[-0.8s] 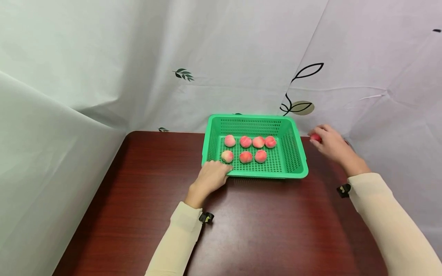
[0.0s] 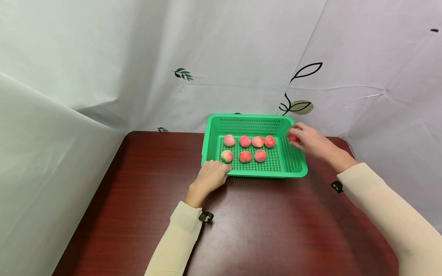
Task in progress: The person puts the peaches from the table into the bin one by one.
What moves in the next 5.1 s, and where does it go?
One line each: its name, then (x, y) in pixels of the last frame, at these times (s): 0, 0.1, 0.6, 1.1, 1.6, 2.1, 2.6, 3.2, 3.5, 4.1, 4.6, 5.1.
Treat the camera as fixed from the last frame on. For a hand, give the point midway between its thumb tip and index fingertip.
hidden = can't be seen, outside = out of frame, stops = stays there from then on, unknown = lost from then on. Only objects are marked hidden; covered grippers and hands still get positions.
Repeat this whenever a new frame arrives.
red peach: (294, 137) (292, 138) (284, 141) (277, 145) (275, 148) (272, 150) (272, 153) stops
right hand: (288, 140) (286, 141) (278, 144) (272, 149) (271, 152) (267, 156) (270, 157) (270, 160) (269, 160) (265, 158) (271, 149) unknown

